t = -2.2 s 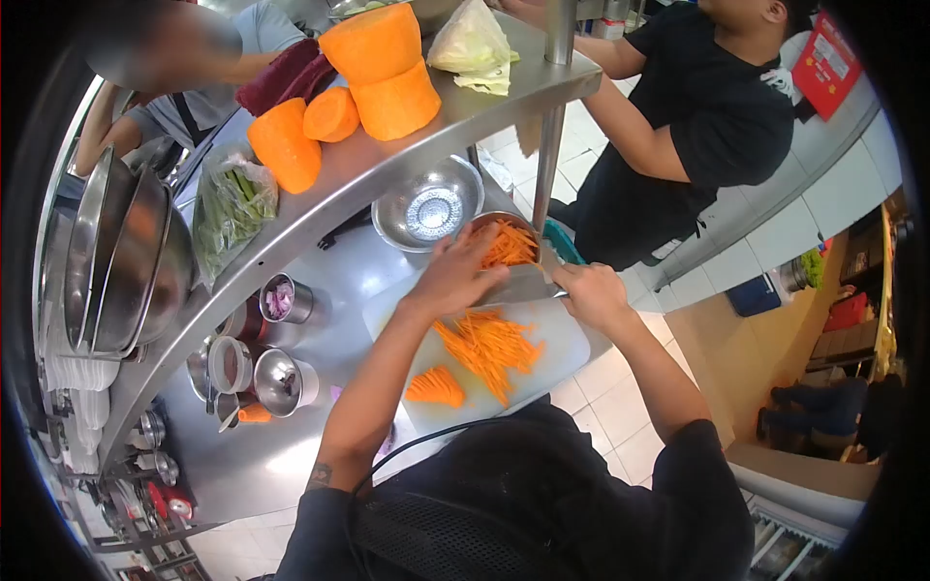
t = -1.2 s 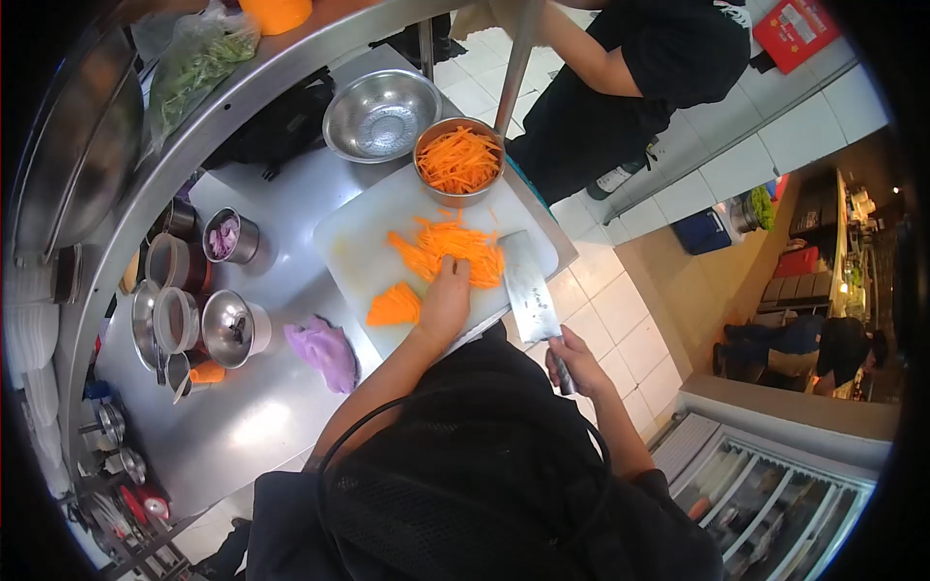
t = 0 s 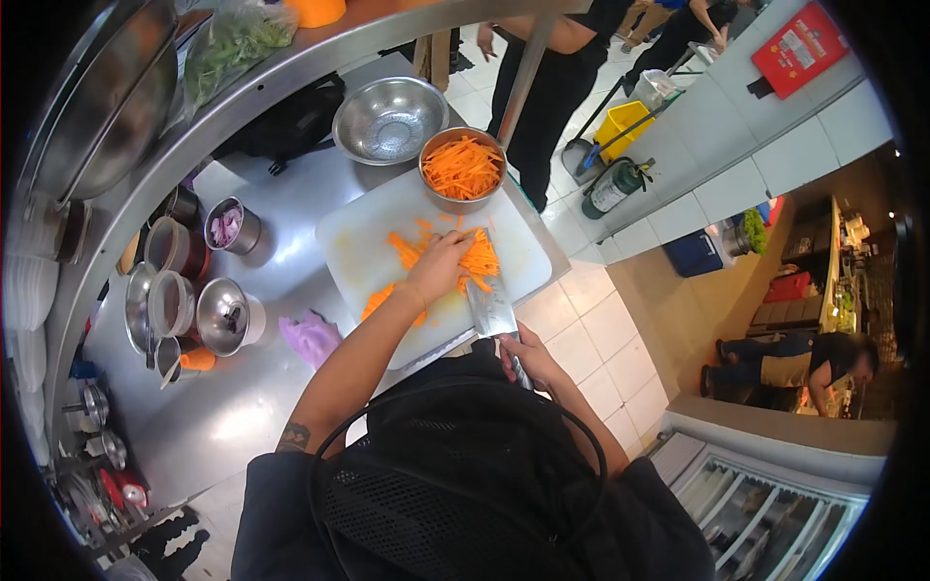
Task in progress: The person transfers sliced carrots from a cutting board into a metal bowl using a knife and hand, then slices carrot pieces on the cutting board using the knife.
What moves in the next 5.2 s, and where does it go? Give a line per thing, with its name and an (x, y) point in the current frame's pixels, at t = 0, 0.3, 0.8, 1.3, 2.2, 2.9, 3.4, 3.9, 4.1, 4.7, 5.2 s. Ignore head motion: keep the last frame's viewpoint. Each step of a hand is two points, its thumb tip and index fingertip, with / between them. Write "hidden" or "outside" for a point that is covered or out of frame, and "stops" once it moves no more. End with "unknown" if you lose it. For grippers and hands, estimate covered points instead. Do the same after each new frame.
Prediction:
steel cleaver: (491, 305) (493, 303) (503, 244) (501, 198) (503, 208) (511, 217) (521, 210) (529, 199) (526, 209) (513, 174) (500, 245)
bunch of carrot strips: (477, 259) (482, 252) (489, 186) (476, 159) (473, 153) hidden hidden hidden hidden hidden hidden
left hand: (463, 271)/(473, 236) (467, 263)/(478, 232) (470, 194)/(476, 173) (447, 157)/(462, 137) (441, 196)/(486, 173) (501, 214)/(512, 173) (501, 218)/(511, 161) (436, 188)/(434, 152) (449, 197)/(459, 188) (501, 222)/(515, 177) (389, 273)/(390, 213)
right hand: (500, 331)/(496, 328) (507, 331)/(500, 336) (523, 269)/(512, 278) (530, 221)/(516, 226) (536, 237)/(521, 239) (549, 250)/(532, 245) (534, 259)/(529, 249) (538, 270)/(537, 254) (536, 282)/(534, 265) (506, 260)/(514, 234) (539, 298)/(541, 274)

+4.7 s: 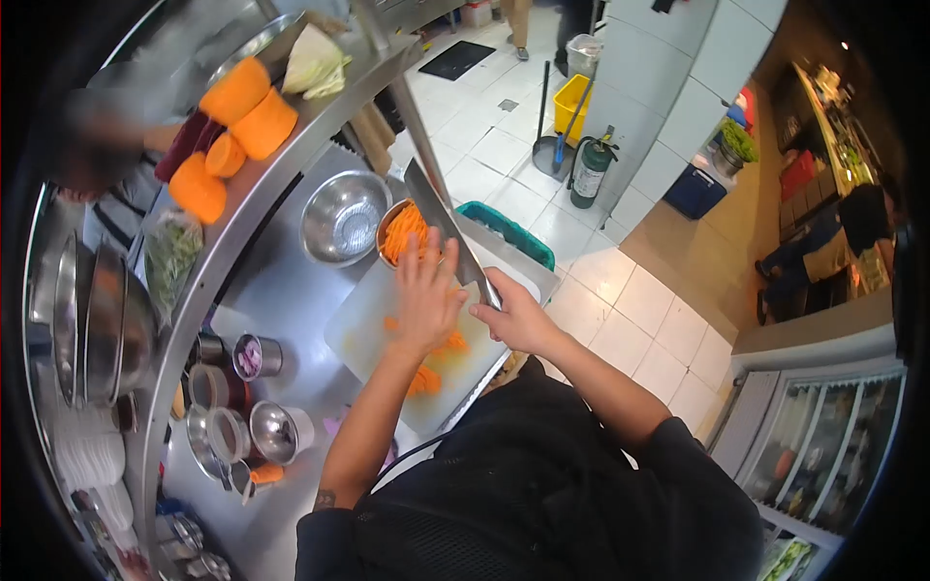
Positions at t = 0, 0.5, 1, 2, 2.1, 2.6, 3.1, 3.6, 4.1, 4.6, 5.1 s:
steel cleaver: (448, 232) (470, 296) (519, 313) (480, 352) (479, 352) (467, 318) (447, 255) (461, 254) (468, 275) (483, 297) (462, 305)
bunch of carrot strips: (450, 343) (450, 343) (437, 325) (440, 328) (440, 328) (421, 283) (410, 225) (414, 236) hidden hidden hidden
left hand: (456, 281)/(448, 236) (396, 353)/(375, 301) (423, 346)/(415, 304) (425, 338)/(424, 303) (426, 339)/(423, 304) (403, 291)/(400, 251) (432, 249)/(414, 211) (430, 252)/(413, 215) (383, 285)/(369, 266) (387, 322)/(374, 307) (407, 318)/(407, 298)
right hand: (474, 312)/(474, 285) (525, 330)/(518, 307) (554, 349)/(549, 344) (500, 367)/(498, 372) (504, 366)/(498, 370) (501, 326)/(496, 333) (475, 282)/(472, 279) (507, 305)/(497, 289) (518, 350)/(506, 313) (549, 332)/(533, 309) (535, 323)/(510, 308)

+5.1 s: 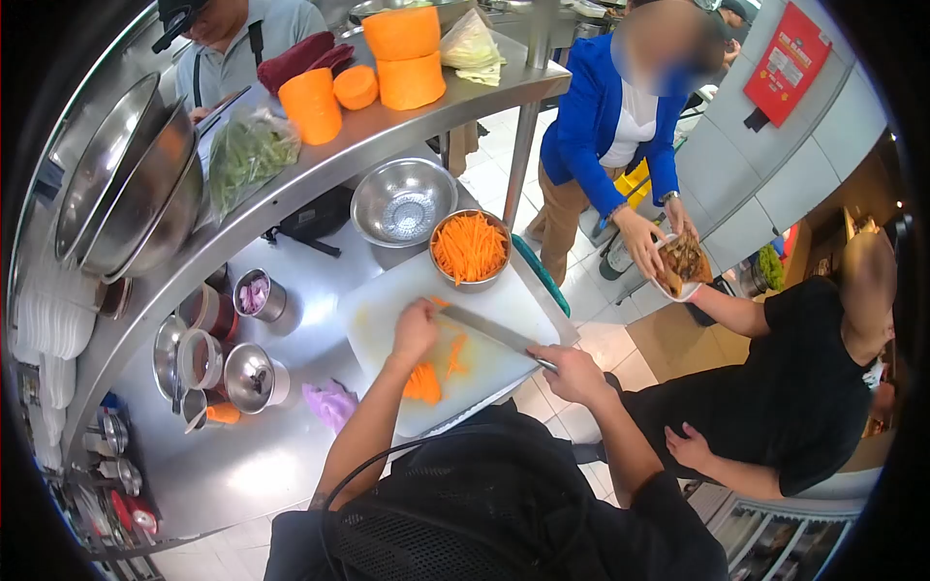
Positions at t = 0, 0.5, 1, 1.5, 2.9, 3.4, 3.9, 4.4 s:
steel cleaver: (490, 328) (496, 336) (510, 332) (512, 346) (490, 377) (513, 293) (521, 282) (513, 340)
small bunch of carrot strips: (456, 356) (456, 356) (456, 356) (456, 356) (463, 348) (480, 249) hidden hidden
left hand: (429, 320)/(435, 302) (435, 278)/(434, 268) (435, 278)/(433, 269) (424, 269)/(425, 267) (461, 360)/(458, 332) (470, 262)/(465, 233) (493, 267)/(481, 223) (418, 340)/(416, 311)
right hand: (550, 368)/(533, 347) (555, 379)/(538, 355) (554, 389)/(545, 361) (548, 403)/(544, 372) (522, 404)/(511, 406) (526, 355)/(527, 320) (541, 342)/(538, 311) (540, 412)/(539, 379)

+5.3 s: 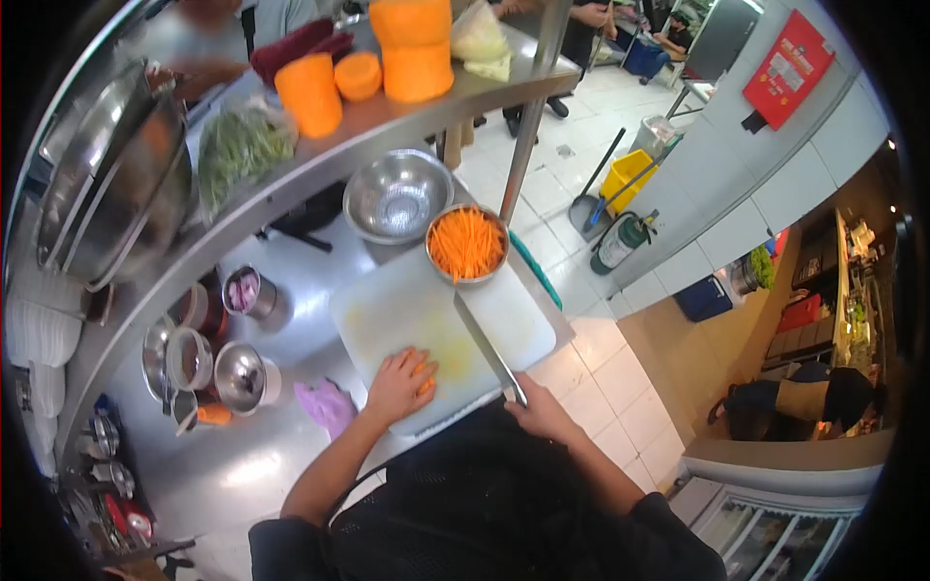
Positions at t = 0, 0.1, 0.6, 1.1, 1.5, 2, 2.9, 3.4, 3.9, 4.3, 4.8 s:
steel cleaver: (485, 343) (487, 343) (486, 345) (487, 345) (485, 343) (483, 341) (483, 336) (481, 338) (483, 339) (482, 340) (464, 347)
stack of carrot slices: (420, 378) (423, 364) (425, 358) (425, 363) (426, 360) (426, 359) (408, 362) (419, 361) (427, 363) (423, 357) (416, 355)
left hand: (432, 382)/(434, 361) (432, 369)/(432, 349) (435, 361)/(426, 326) (437, 370)/(431, 336) (429, 363)/(427, 330) (430, 363)/(427, 329) (364, 237)/(346, 205) (431, 377)/(422, 340) (435, 366)/(431, 335) (425, 364)/(420, 337) (410, 358)/(411, 349)
right hand: (507, 403)/(509, 366) (506, 402)/(508, 365) (504, 404)/(507, 370) (505, 403)/(507, 369) (504, 400)/(506, 369) (501, 398)/(505, 368) (502, 393)/(508, 373) (500, 393)/(505, 370) (500, 395)/(506, 369) (502, 398)/(508, 372) (494, 401)/(499, 382)

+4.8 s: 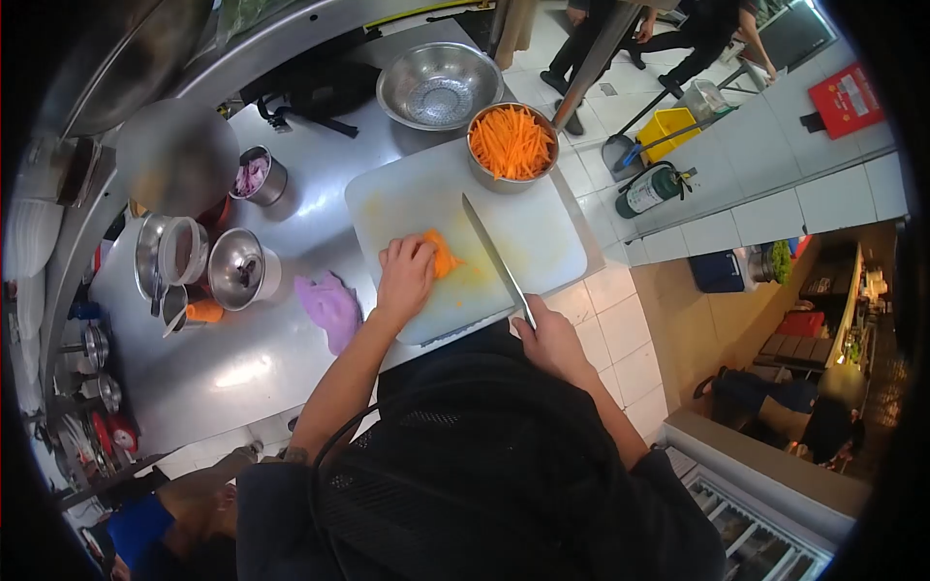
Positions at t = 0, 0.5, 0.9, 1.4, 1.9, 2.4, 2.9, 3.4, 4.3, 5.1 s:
steel cleaver: (494, 253) (465, 257) (457, 262) (443, 247) (454, 254) (467, 251) (447, 263) (444, 258) (441, 261) (464, 276)
right hand: (518, 318)/(526, 298) (497, 321)/(506, 307) (481, 320)/(493, 313) (472, 304)/(485, 297) (480, 310)/(478, 287) (492, 305)/(500, 289) (480, 324)/(492, 317) (478, 312)/(488, 305) (470, 318)/(480, 309) (495, 326)/(503, 315)

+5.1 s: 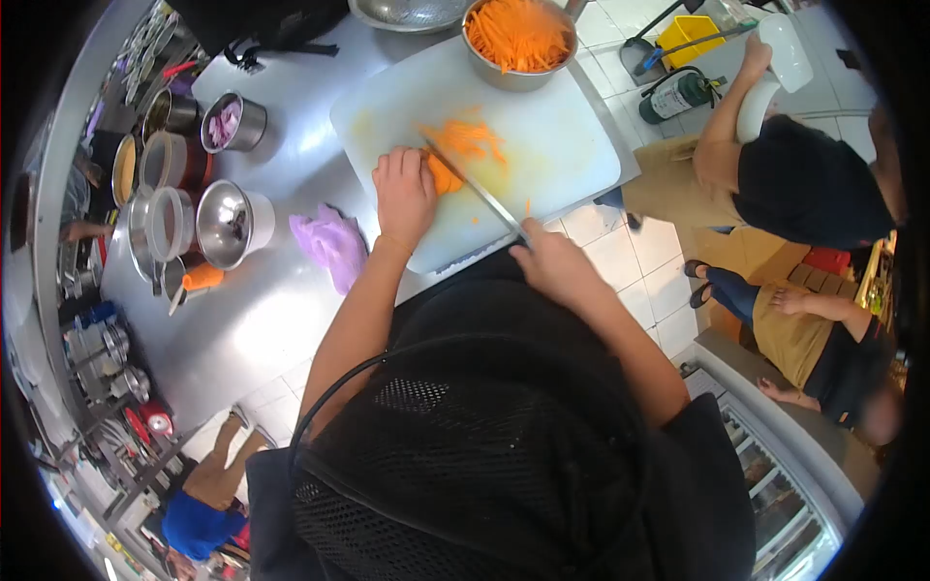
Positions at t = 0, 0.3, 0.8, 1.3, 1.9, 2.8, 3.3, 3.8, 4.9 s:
steel cleaver: (477, 189) (482, 150) (455, 184) (422, 148) (427, 146) (471, 149) (462, 178) (465, 199) (437, 169)
stack of carrot slices: (443, 174) (435, 175) (437, 181) (437, 179) (436, 178) (428, 178) (435, 174) (431, 184) (425, 179)
left hand: (426, 163)/(425, 153) (415, 171)/(418, 157) (423, 170)/(424, 158) (421, 174)/(425, 162) (422, 180)/(424, 164) (413, 185)/(416, 165) (413, 182)/(423, 163) (412, 184)/(418, 170) (420, 172)/(418, 164)
right hand: (518, 245)/(527, 231) (527, 233)/(539, 222) (511, 257)/(522, 244) (468, 204)/(478, 192) (464, 195)/(467, 175) (510, 206)/(516, 170) (506, 238)/(515, 224) (518, 270)/(521, 254) (488, 235)/(484, 216)

